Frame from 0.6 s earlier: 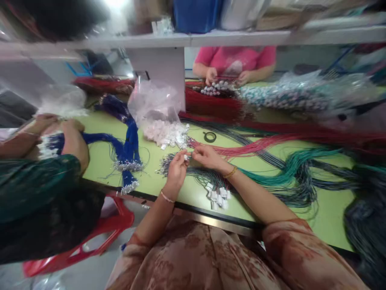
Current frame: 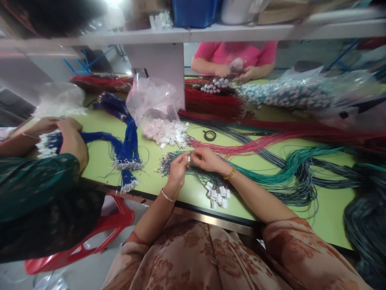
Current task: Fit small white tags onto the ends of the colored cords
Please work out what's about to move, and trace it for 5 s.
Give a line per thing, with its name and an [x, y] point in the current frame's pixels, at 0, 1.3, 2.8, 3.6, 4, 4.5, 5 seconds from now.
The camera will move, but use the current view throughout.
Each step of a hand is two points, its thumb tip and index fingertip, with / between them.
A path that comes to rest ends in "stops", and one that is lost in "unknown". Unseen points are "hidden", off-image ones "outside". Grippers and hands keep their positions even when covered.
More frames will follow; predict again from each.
small white tag: hidden hidden [154, 155] [168, 161] [171, 159] [176, 158] [177, 159]
left hand: [190, 156]/[190, 153] [191, 161]/[195, 162] [153, 154]/[152, 153] [177, 159]/[175, 158] [177, 157]/[175, 157] [174, 155]/[176, 153] [176, 156]/[179, 154]
right hand: [193, 159]/[196, 162] [190, 170]/[189, 171] [162, 162]/[167, 165] [177, 148]/[178, 153] [177, 156]/[181, 159] [184, 162]/[186, 164] [185, 163]/[187, 165]

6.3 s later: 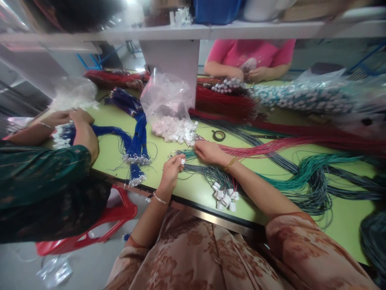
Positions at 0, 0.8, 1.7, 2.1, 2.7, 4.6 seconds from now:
small white tag: [183, 161] [183, 158] [192, 157] [194, 156] [197, 156] hidden
left hand: [183, 157]/[185, 156] [182, 155]/[181, 156] [192, 152]/[192, 154] [195, 152]/[194, 153] [197, 152]/[196, 152] [205, 158]/[204, 156]
right hand: [196, 151]/[197, 151] [188, 153]/[188, 155] [197, 159]/[200, 163] [205, 142]/[206, 142] [207, 143]/[206, 146] unknown

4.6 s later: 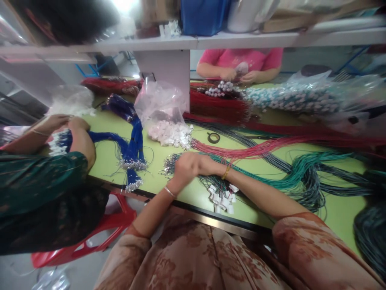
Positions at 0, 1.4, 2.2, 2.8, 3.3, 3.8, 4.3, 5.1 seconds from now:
small white tag: hidden [162, 154] [175, 158] [179, 160] [181, 168] [181, 167] [179, 163] [182, 160]
left hand: [199, 161]/[199, 159] [162, 153]/[162, 151] [174, 157]/[176, 153] [180, 157]/[181, 154] [183, 165]/[183, 163] [182, 164]/[182, 161] [178, 160]/[177, 160] [181, 157]/[182, 155]

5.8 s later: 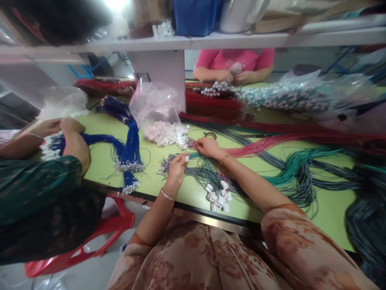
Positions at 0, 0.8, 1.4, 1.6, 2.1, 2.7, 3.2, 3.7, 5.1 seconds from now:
small white tag: [187, 159] [186, 157] [189, 159] [189, 159] [226, 189] hidden hidden hidden hidden
small white tag: hidden hidden hidden hidden hidden hidden [154, 151] [160, 157] [175, 157]
left hand: [187, 156]/[188, 154] [185, 155]/[185, 151] [189, 156]/[189, 153] [189, 156]/[189, 153] [226, 198]/[234, 194] [183, 146]/[184, 144] [153, 152]/[152, 148] [159, 156]/[158, 155] [174, 156]/[175, 154]
right hand: [198, 146]/[200, 147] [192, 156]/[197, 159] [191, 158]/[196, 161] [193, 159]/[196, 162] [188, 166]/[189, 166] [188, 165]/[188, 167] [192, 163]/[193, 164] [168, 161]/[172, 161] [185, 161]/[187, 162]

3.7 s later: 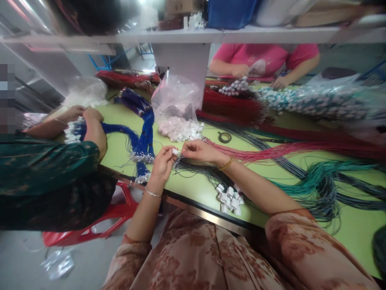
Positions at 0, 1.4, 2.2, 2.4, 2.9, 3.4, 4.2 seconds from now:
small white tag: [175, 151] [189, 153] [196, 156] [193, 158] [189, 160] [189, 162] [190, 155]
left hand: [174, 150]/[173, 149] [188, 151]/[189, 150] [197, 153]/[196, 152] [195, 156]/[195, 154] [191, 158]/[191, 156] [190, 158]/[191, 156] [189, 152]/[190, 151]
right hand: [183, 155]/[187, 156] [199, 157]/[201, 159] [199, 158]/[202, 161] [202, 152]/[202, 154] [202, 151]/[201, 152] [204, 147]/[203, 149] [198, 154]/[195, 154]

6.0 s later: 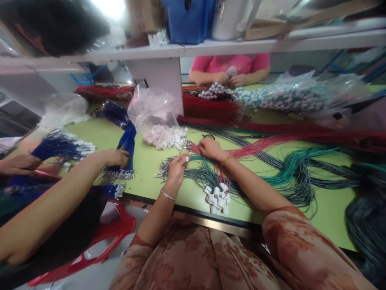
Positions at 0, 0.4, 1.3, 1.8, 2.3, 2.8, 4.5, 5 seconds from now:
left hand: [188, 157]/[188, 155] [187, 157]/[188, 154] [186, 156]/[186, 153] [189, 157]/[190, 154] [196, 163]/[198, 157] [194, 158]/[197, 153] [168, 164]/[168, 162] [164, 158]/[164, 157]
right hand: [199, 148]/[201, 148] [197, 144]/[198, 147] [194, 158]/[198, 161] [193, 159]/[198, 162] [196, 155]/[198, 159] [187, 168]/[187, 169] [188, 154]/[189, 154] [167, 157]/[169, 158]

